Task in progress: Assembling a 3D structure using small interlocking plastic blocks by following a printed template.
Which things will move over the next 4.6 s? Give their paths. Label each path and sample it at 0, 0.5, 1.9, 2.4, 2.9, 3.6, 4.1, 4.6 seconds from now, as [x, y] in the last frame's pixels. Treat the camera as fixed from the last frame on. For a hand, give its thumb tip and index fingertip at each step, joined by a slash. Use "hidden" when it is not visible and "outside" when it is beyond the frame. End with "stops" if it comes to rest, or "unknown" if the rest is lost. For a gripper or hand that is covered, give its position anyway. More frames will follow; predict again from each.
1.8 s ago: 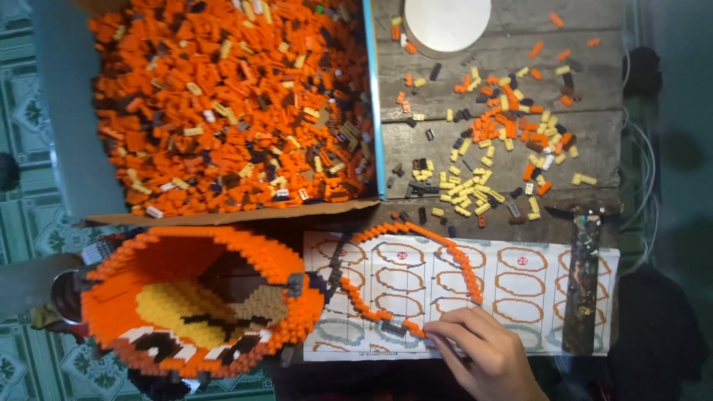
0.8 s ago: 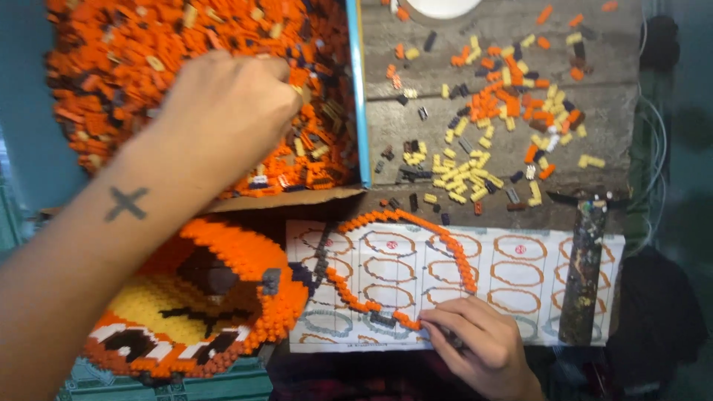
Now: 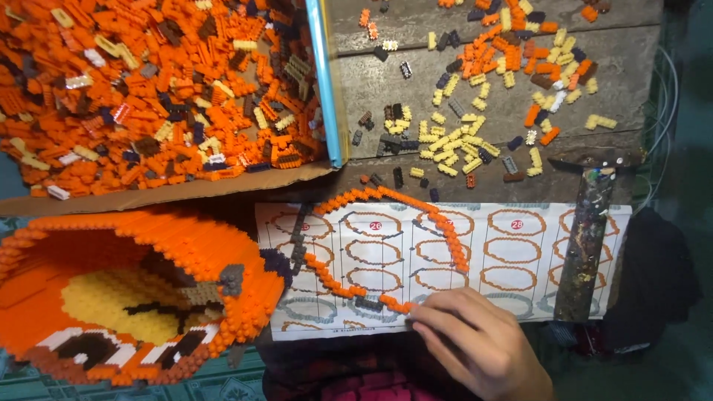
small orange block: hidden [400, 385] [416, 308] [411, 308] [410, 310] hidden hidden hidden
left hand: [388, 358]/[378, 358] [396, 381]/[399, 384] [409, 314]/[412, 313] [407, 313]/[411, 313] [403, 318]/[410, 317] [418, 317]/[431, 312] stops
right hand: [415, 329]/[415, 313] [405, 399]/[401, 381] [444, 324]/[434, 312] [436, 322]/[431, 312] [425, 333]/[430, 320] [549, 83]/[546, 77] [537, 83]/[537, 62] [534, 77]/[536, 73]

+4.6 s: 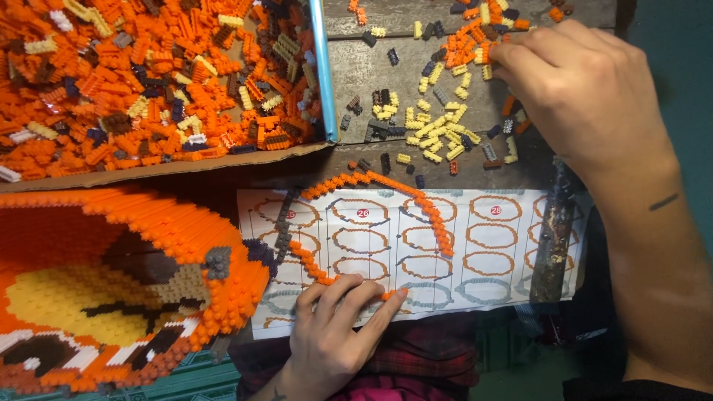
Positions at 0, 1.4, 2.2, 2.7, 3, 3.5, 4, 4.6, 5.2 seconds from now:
small orange block: [492, 51] hidden hidden hidden hidden [411, 286] [407, 287] [402, 291] hidden
left hand: [395, 296]/[406, 290] [374, 303]/[380, 299] [382, 299]/[385, 294] [385, 299]/[393, 291] [387, 299]/[392, 290] [386, 297]/[396, 286] [387, 296]/[395, 286] [387, 300]/[396, 289] [380, 352]/[387, 332]
right hand: [502, 62]/[504, 57] [452, 318]/[428, 285] [441, 299]/[432, 284] [421, 301]/[421, 284] [416, 302]/[418, 285] [406, 297]/[415, 288] [404, 294]/[412, 287] [406, 306]/[411, 295] [408, 312]/[408, 306]

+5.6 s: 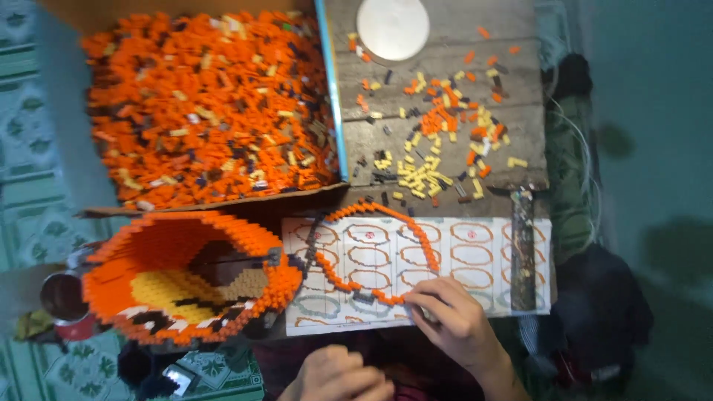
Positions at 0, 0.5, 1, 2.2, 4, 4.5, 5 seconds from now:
left hand: [389, 388]/[384, 377] [247, 197]/[259, 182] [244, 140]/[255, 120] [343, 364]/[348, 342] [210, 189]/[215, 158] unknown
right hand: [408, 306]/[409, 298] [405, 305]/[407, 298] [405, 305]/[403, 299] [410, 322]/[408, 308] [435, 294]/[436, 285] [422, 288]/[426, 284] [422, 287]/[426, 285]

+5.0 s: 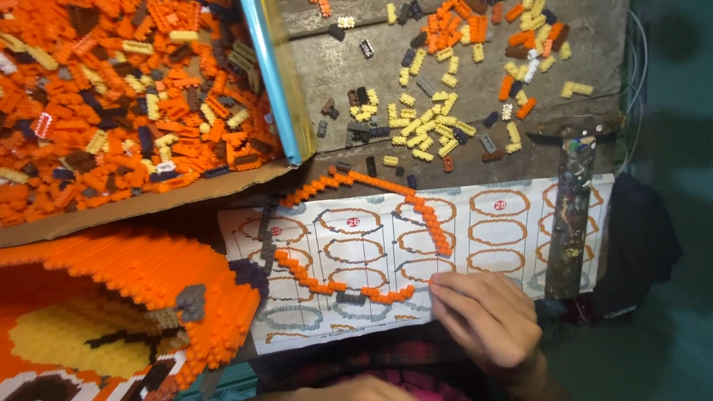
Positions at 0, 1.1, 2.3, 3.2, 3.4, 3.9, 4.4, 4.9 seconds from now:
right hand: [426, 292]/[432, 289] [414, 293]/[420, 291] [413, 299]/[415, 290] [414, 304]/[412, 290] [411, 307]/[410, 292] [430, 305]/[429, 294] [417, 292]/[423, 291] [414, 292]/[420, 291]

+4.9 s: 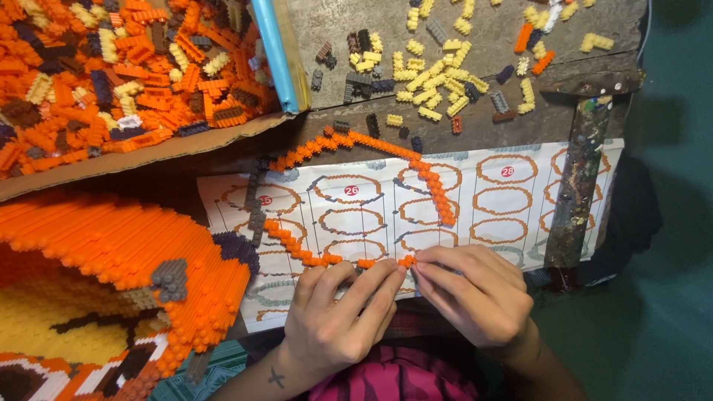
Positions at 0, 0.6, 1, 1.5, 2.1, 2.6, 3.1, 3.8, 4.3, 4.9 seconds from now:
left hand: [395, 288]/[402, 270] [396, 286]/[401, 271] [394, 288]/[400, 271] [396, 289]/[401, 270] [397, 287]/[402, 270] [396, 285]/[400, 271] [394, 289]/[401, 270] [401, 294]/[403, 279] [407, 290]/[407, 281] [408, 295]/[409, 282]
right hand: [414, 268]/[421, 267] [414, 270]/[419, 268] [415, 280]/[414, 264] [420, 289]/[414, 267] [414, 272]/[420, 264] [413, 277]/[419, 268] [409, 281]/[413, 268] [418, 315]/[415, 286] [442, 280]/[447, 263] [360, 103]/[383, 93]

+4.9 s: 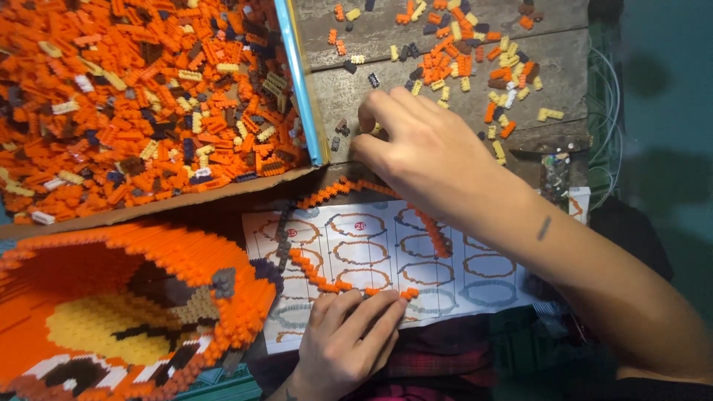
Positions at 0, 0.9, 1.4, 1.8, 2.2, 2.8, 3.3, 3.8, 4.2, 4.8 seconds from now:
small dark grey block: [368, 134] [464, 212] [476, 203] [478, 205] stops
small orange block: [490, 113] [490, 113] [490, 113] [490, 113] [490, 113] [490, 114] [470, 195] [451, 274] [442, 270] [411, 289]
left hand: [402, 312]/[403, 302] [405, 304]/[401, 293] [402, 307]/[396, 302] [410, 313]/[415, 293] [410, 309]/[415, 293] [410, 306]/[414, 293] [406, 308]/[412, 290] [404, 307]/[410, 287] [406, 303]/[407, 288] [401, 305]/[404, 290]
right hand: [362, 155]/[379, 149] [468, 215]/[466, 200] [475, 220]/[472, 208] [475, 217]/[471, 207] [474, 211]/[473, 201] [505, 117]/[486, 100] [487, 202]/[475, 188] [456, 297]/[449, 280] [448, 287]/[447, 271] [420, 298]/[419, 289]

